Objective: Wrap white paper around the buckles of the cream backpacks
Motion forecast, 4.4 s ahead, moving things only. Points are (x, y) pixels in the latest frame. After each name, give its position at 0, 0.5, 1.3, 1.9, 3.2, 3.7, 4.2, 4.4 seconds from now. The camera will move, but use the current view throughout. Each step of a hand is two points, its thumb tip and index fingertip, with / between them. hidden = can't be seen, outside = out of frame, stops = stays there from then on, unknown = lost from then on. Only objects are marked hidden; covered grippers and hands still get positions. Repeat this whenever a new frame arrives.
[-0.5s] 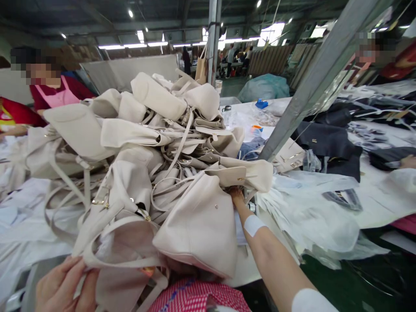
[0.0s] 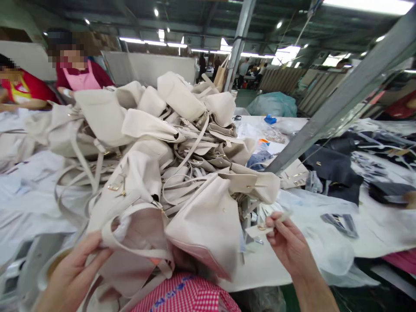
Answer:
cream backpack with gold clasp: (113, 223) (104, 232) (112, 225) (94, 236) stops
cream leather tag with gold buckle: (276, 221) (104, 292) (127, 290) (78, 300) (89, 306) (92, 301) (100, 288) (105, 280)
right hand: (268, 221)/(265, 217) outside (114, 250)/(123, 241) outside outside/(100, 309) outside/(100, 305) (90, 299)/(110, 282) (98, 287)/(112, 274)

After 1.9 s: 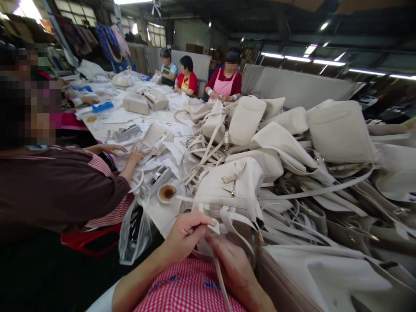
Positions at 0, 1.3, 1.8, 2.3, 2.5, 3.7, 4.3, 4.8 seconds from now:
cream leather tag with gold buckle: (213, 230) (210, 238) (212, 237) (219, 235) (222, 233) hidden hidden (210, 236)
left hand: (208, 225)/(217, 228) (209, 244)/(203, 240) (211, 243)/(207, 241) (203, 245)/(202, 242) (194, 233)/(196, 228) unknown
right hand: (212, 257)/(201, 244) (213, 245)/(212, 246) (211, 245)/(211, 243) (219, 237)/(219, 236) (223, 234)/(220, 231) unknown

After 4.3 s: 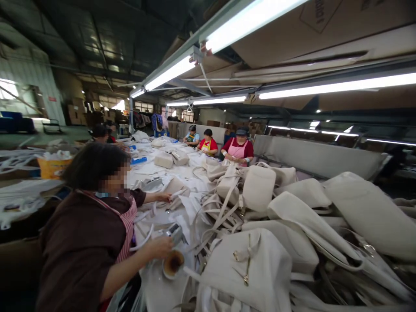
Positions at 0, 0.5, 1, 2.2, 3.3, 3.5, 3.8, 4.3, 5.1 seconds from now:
cream backpack with gold clasp: (246, 273) (246, 273) (246, 273) (246, 273) (246, 273) (246, 273) (246, 273) (251, 294) (248, 311)

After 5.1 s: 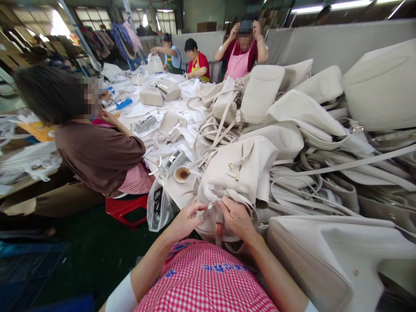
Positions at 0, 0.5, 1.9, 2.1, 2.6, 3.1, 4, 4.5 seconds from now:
cream backpack with gold clasp: (235, 184) (236, 181) (235, 183) (233, 182) (234, 176) (232, 169) (235, 181) (238, 180)
cream backpack with open flap: (328, 260) (328, 260) (314, 234) (326, 211) (313, 172) (319, 182) stops
cream leather tag with gold buckle: (208, 211) (201, 236) (206, 171) (206, 173) (200, 184) (202, 178) (209, 185) (211, 186)
white paper sheet: hidden hidden hidden hidden hidden hidden (338, 294) (339, 283)
left hand: (205, 221)/(212, 213) (218, 205)/(215, 208) (223, 188)/(215, 187) (224, 188)/(215, 189) (228, 189)/(219, 191) (224, 188)/(218, 191) (229, 191)/(221, 194) (226, 199)/(222, 200)
right hand: (219, 201)/(223, 211) (219, 201)/(221, 209) (337, 279)/(311, 252) (334, 230)/(340, 244) (285, 190)/(279, 194) (347, 311)/(339, 298) (278, 296)/(277, 289) (329, 307)/(328, 289)

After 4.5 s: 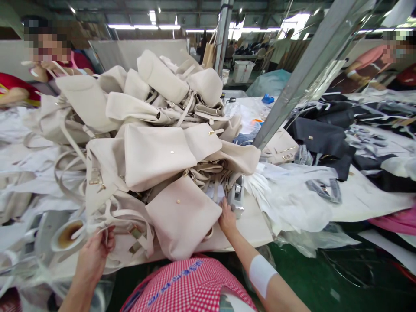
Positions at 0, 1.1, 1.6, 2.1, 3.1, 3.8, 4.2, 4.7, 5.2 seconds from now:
cream backpack with gold clasp: (114, 198) (91, 206) (83, 210) (91, 210) (103, 201) (105, 205) (98, 206) (91, 210) (76, 219)
cream leather tag with gold buckle: (78, 233) (109, 289) (98, 303) (106, 290) (117, 277) (118, 267) (112, 275) (101, 291) (98, 298)
white paper sheet: (218, 194) (132, 253) (129, 274) (127, 272) (150, 255) (145, 254) (139, 256) (141, 267) (124, 282)
white paper sheet: hidden hidden hidden hidden (178, 239) (220, 199) (212, 204) stops
left hand: (108, 226)/(112, 228) (115, 253)/(122, 247) (113, 270)/(114, 256) (115, 256)/(117, 263) (125, 246)/(131, 247) (132, 246)/(130, 252) (123, 252)/(122, 257) (106, 260)/(110, 265) (99, 275)/(104, 274)
right hand: (222, 210)/(219, 201) (159, 245)/(143, 250) (141, 240)/(140, 257) (138, 250)/(149, 249) (170, 228)/(182, 232) (224, 191)/(224, 189) (201, 194)/(203, 193) (137, 247)/(137, 244) (127, 260)/(125, 251)

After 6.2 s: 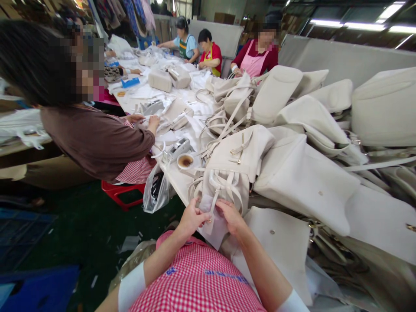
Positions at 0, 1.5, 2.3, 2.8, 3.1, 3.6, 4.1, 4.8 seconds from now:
cream leather tag with gold buckle: (209, 223) (207, 219) (203, 220) (206, 219) (205, 220) (214, 223) (220, 225) (229, 225)
white paper sheet: (215, 225) (214, 222) (209, 217) (208, 218) (210, 218) (214, 220) (226, 220) (232, 221)
left hand: (212, 215)/(202, 199) (213, 224)/(212, 219) (201, 212)/(202, 217) (206, 220)/(202, 212) (205, 221)/(204, 220) (213, 211)/(208, 216) (227, 214)/(225, 213) (233, 214)/(230, 211)
right hand: (213, 202)/(213, 206) (212, 201)/(213, 202) (212, 201)/(214, 199) (213, 202)/(214, 200) (212, 200)/(214, 200) (215, 200)/(217, 201) (231, 199)/(225, 199) (225, 232)/(243, 221)

